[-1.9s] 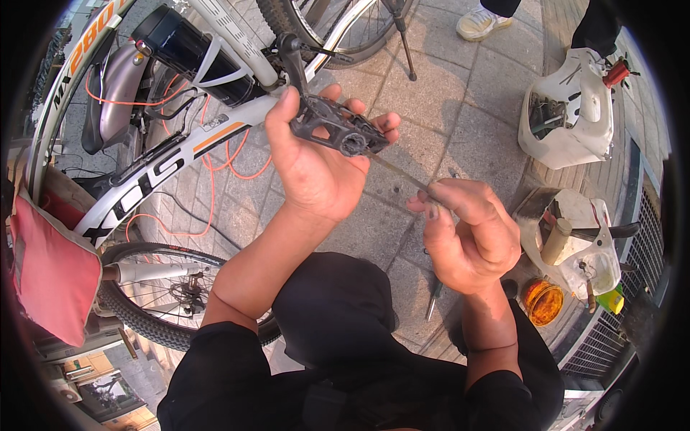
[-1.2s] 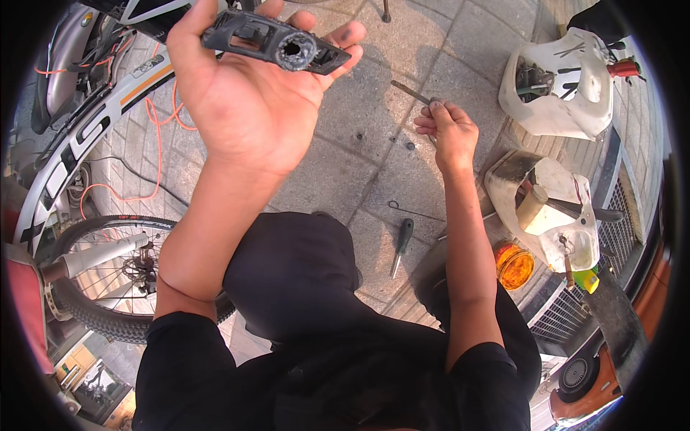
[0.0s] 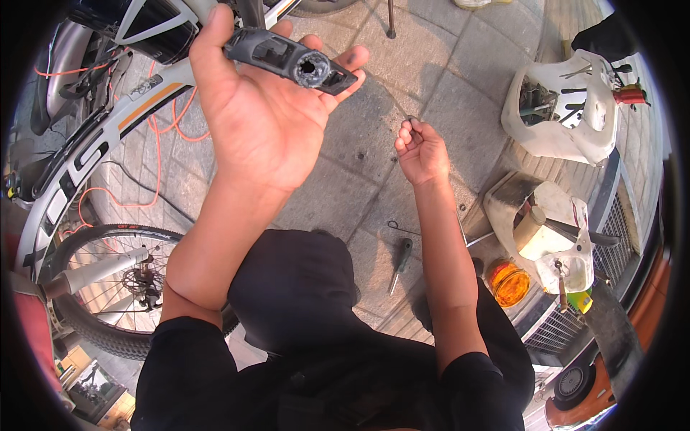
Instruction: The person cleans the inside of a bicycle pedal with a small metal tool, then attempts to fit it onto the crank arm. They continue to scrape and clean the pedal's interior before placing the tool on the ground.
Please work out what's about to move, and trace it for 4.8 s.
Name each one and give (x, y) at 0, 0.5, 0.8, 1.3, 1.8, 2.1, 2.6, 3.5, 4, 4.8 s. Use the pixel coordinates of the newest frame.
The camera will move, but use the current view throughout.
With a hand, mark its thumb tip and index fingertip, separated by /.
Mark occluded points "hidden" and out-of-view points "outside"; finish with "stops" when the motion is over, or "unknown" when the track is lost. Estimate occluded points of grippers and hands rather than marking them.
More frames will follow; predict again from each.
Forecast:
black bicycle pedal: (291, 60) (328, 70) (334, 75) (328, 76) (330, 76) (332, 75) (330, 77) (282, 78) (289, 87) (294, 87)
thin flat metal scraper blade: (412, 122) (421, 115) (419, 116) (430, 119) (426, 120) (435, 124) (429, 130) (504, 108) (502, 108) (422, 166)
left hand: (215, 19)/(305, 25) outside/(308, 29) (266, 5)/(307, 20) (259, 4)/(304, 19) outside/(303, 29) (261, 3)/(307, 26) (267, 6)/(307, 26) (183, 33)/(326, 32) (174, 3)/(321, 19) (178, 10)/(315, 20)
right hand: (418, 122)/(412, 122) (468, 135)/(453, 120) (466, 135)/(452, 118) (483, 148)/(475, 130) (479, 152)/(473, 135) (487, 164)/(483, 147) (484, 169)/(480, 151) (537, 146)/(530, 133) (537, 146)/(531, 134) (442, 168)/(439, 161)

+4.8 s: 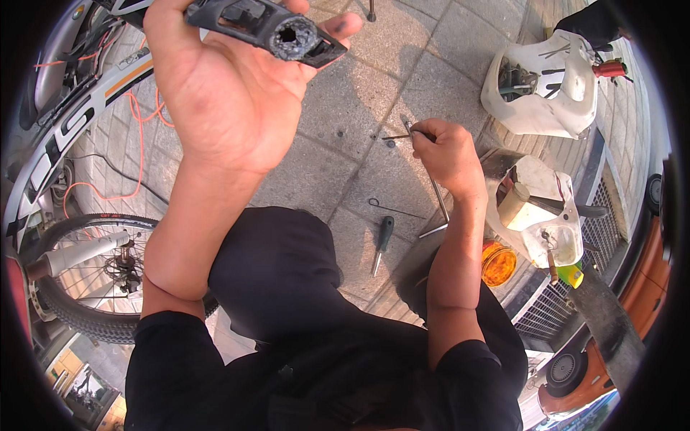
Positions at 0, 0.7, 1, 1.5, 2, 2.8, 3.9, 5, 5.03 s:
black bicycle pedal: (270, 29) (255, 31) stops
thin flat metal scraper blade: (400, 137) (394, 156) (403, 139) (403, 134) (401, 132) (397, 133) (394, 134) (369, 124) (368, 123)
right hand: (420, 137)/(418, 131) (407, 152)/(404, 149) (418, 139)/(415, 137) (418, 135)/(416, 132) (416, 133)/(414, 129) (411, 133)/(410, 131) (409, 134)/(408, 132) (382, 132)/(382, 126) (379, 132)/(380, 126)

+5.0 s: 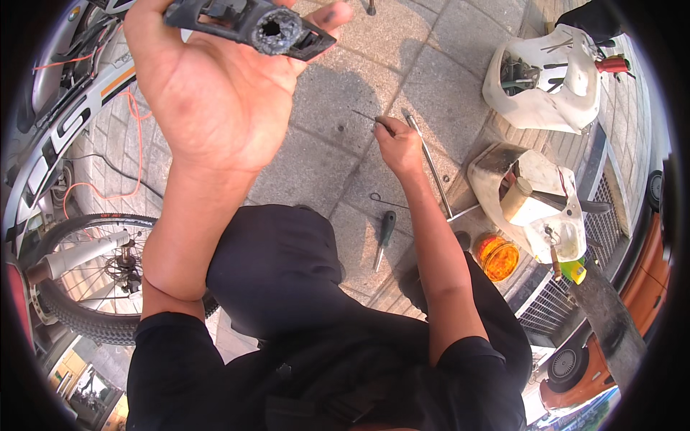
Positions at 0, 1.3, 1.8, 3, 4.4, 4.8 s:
black bicycle pedal: (253, 25) (260, 24) (262, 24) (260, 29) (300, 45) (307, 49)
thin flat metal scraper blade: (369, 117) (364, 120) (370, 120) (382, 122) stops
right hand: (380, 126)/(381, 120) (376, 134)/(374, 125) (380, 134)/(379, 124) (397, 130)/(395, 128) (395, 125)/(398, 115) (396, 130)/(397, 124)

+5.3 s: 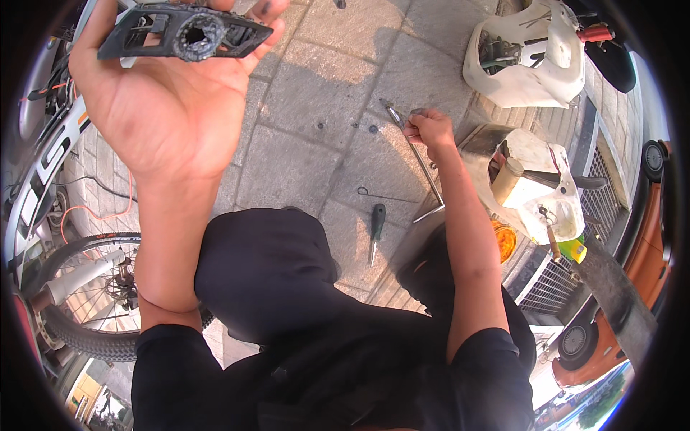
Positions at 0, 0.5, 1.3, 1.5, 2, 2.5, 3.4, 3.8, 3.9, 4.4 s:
black bicycle pedal: (185, 33) (192, 34) (206, 31) (193, 31) (180, 35) (175, 37) (171, 43) (165, 48) (163, 51) (157, 57)
thin flat metal scraper blade: (398, 116) (393, 98) (393, 90) (394, 94) (398, 98) (407, 101) (404, 100) stops
left hand: (102, 12)/outside (104, 21)/outside (121, 13)/outside (108, 19)/outside (92, 33)/outside (84, 36)/outside (80, 47)/outside unknown
right hand: (413, 117)/(410, 118) (407, 104)/(405, 104) (409, 95)/(406, 92) (408, 99)/(405, 97) (414, 107)/(413, 102) (423, 107)/(425, 104) (417, 108)/(423, 112) stops

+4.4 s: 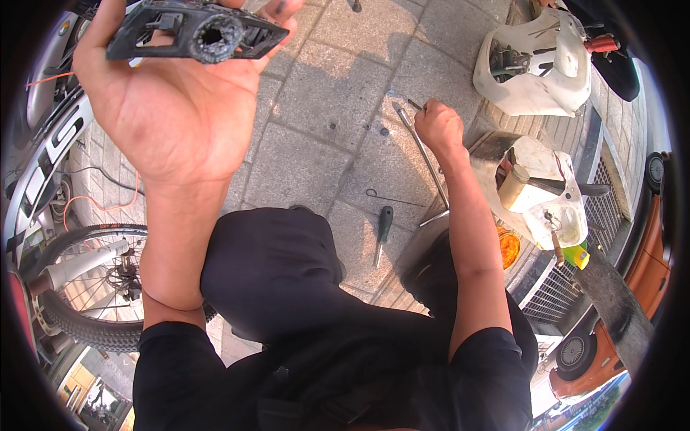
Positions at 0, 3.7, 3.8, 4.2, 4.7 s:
black bicycle pedal: (197, 32) hidden hidden (212, 42) (210, 41)
thin flat metal scraper blade: (411, 102) (367, 128) (361, 122) (345, 135) (348, 121)
right hand: (423, 111)/(429, 116) (383, 133)/(381, 140) (377, 129)/(375, 134) (359, 138)/(358, 136) (361, 130)/(361, 126)

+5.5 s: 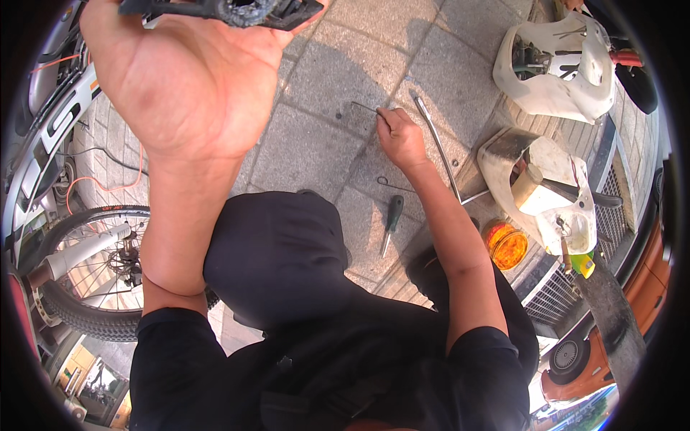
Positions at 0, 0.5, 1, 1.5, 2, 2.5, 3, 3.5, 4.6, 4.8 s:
black bicycle pedal: (226, 10) (227, 4) outside outside (225, 1) (245, 11) (256, 16) (204, 6) (204, 19) (247, 26)
thin flat metal scraper blade: (367, 108) (375, 93) (377, 94) (375, 104) (389, 106) (393, 130) (406, 162) (402, 161) (389, 159) (389, 159)
right hand: (381, 119)/(380, 111) (387, 104)/(384, 103) (390, 106)/(387, 105) (390, 112)/(386, 116) (394, 100)/(389, 101) (419, 131)/(415, 128) (419, 164)/(424, 160) (421, 160)/(425, 158) (391, 135)/(392, 118) (388, 129)/(391, 112)

